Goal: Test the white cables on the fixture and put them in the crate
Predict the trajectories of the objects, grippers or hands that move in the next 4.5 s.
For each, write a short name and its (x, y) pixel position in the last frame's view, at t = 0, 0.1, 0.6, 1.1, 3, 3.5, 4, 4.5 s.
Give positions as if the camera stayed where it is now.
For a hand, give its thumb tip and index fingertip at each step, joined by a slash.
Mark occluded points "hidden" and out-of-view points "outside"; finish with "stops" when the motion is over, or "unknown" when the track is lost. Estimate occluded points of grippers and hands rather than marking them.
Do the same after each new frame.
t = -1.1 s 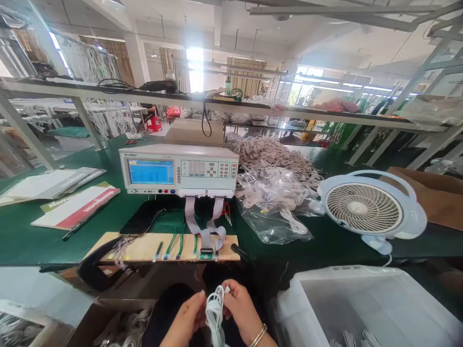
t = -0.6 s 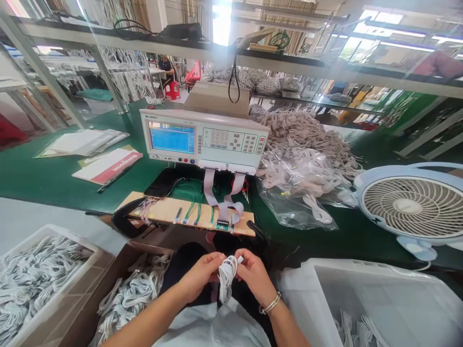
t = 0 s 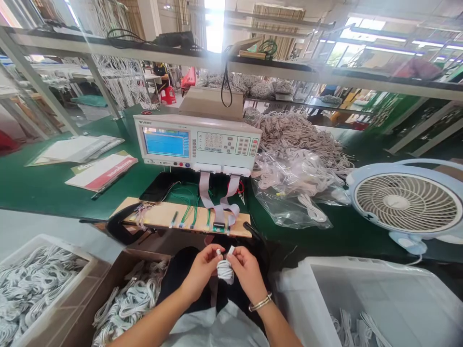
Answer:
coiled white cable: (225, 269) (225, 261) (225, 254) (225, 253) (206, 267) (224, 262) (224, 256) (226, 257)
left hand: (223, 255)/(223, 249) (222, 248)/(221, 247) (217, 241)/(217, 245) (219, 236)/(219, 241) (205, 242)/(210, 246) (217, 242)/(221, 247) (219, 234)/(216, 242) (221, 235)/(219, 241)
right hand: (230, 255)/(229, 256) (230, 249)/(227, 249) (229, 239)/(226, 239) (232, 244)/(228, 241) (217, 252)/(218, 251) (226, 242)/(227, 246) (228, 240)/(227, 243) (231, 245)/(228, 247)

